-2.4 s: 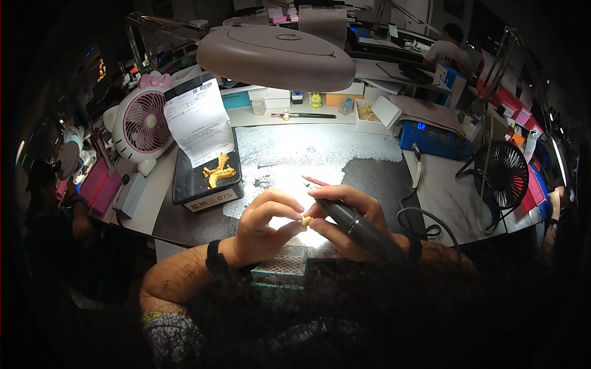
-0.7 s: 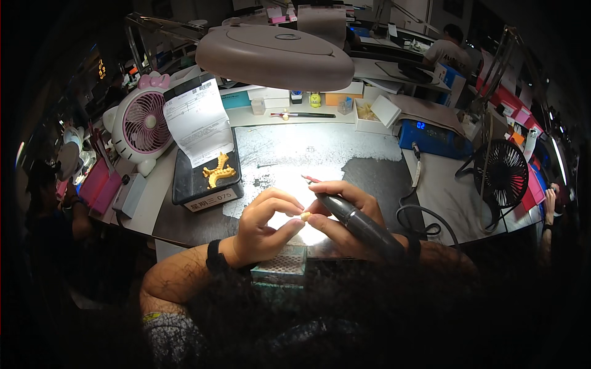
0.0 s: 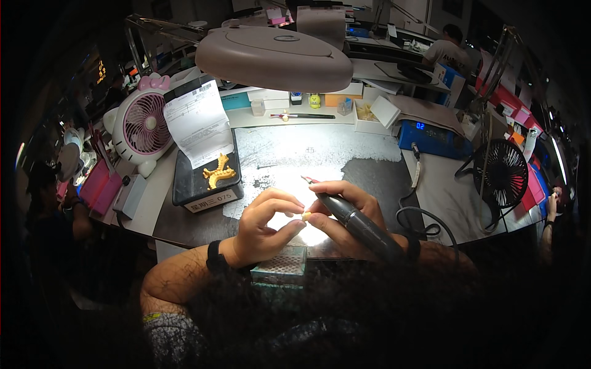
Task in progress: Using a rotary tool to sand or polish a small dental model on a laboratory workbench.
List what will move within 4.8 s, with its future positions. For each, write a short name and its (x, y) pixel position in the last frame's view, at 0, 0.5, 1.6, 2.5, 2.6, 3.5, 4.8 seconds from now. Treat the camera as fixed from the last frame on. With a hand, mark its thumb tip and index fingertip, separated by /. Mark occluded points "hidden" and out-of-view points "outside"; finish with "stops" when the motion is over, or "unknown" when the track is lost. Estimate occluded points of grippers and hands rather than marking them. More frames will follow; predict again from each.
black rotary tool handpiece: (356, 222) (356, 222) (355, 224) (354, 225) (354, 225) (352, 227) (348, 232)
left hand: (301, 222)/(300, 211) (300, 221)/(302, 210) (302, 223)/(304, 214) (301, 224)/(302, 215) (302, 224)/(302, 215) (301, 224)/(300, 217) (303, 229)/(299, 224)
right hand: (311, 220)/(311, 189) (310, 222)/(311, 190) (309, 223)/(310, 193) (309, 224)/(309, 193) (310, 224)/(310, 193) (308, 226)/(307, 196) (310, 228)/(307, 200)

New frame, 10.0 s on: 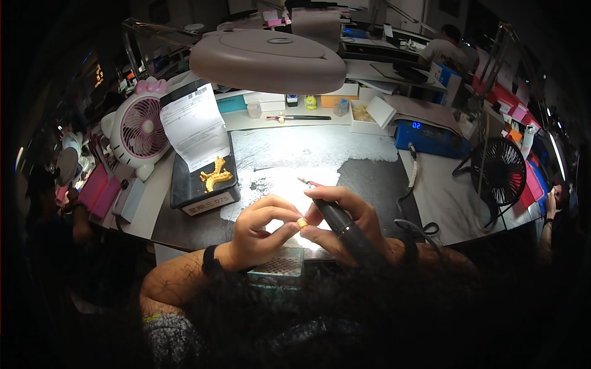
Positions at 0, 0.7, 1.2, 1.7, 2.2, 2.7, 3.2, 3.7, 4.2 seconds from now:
black rotary tool handpiece: (344, 228) (343, 231) (340, 227) (338, 234) (380, 205) (379, 188) (382, 188) (384, 193) (382, 194)
right hand: (304, 235)/(307, 194) (303, 238)/(304, 198) (309, 230)/(309, 200) (312, 223)/(307, 206) (332, 202)/(324, 174) (333, 196)/(327, 199) (332, 193)/(327, 197) (331, 202)/(326, 202) (327, 203)/(325, 204)

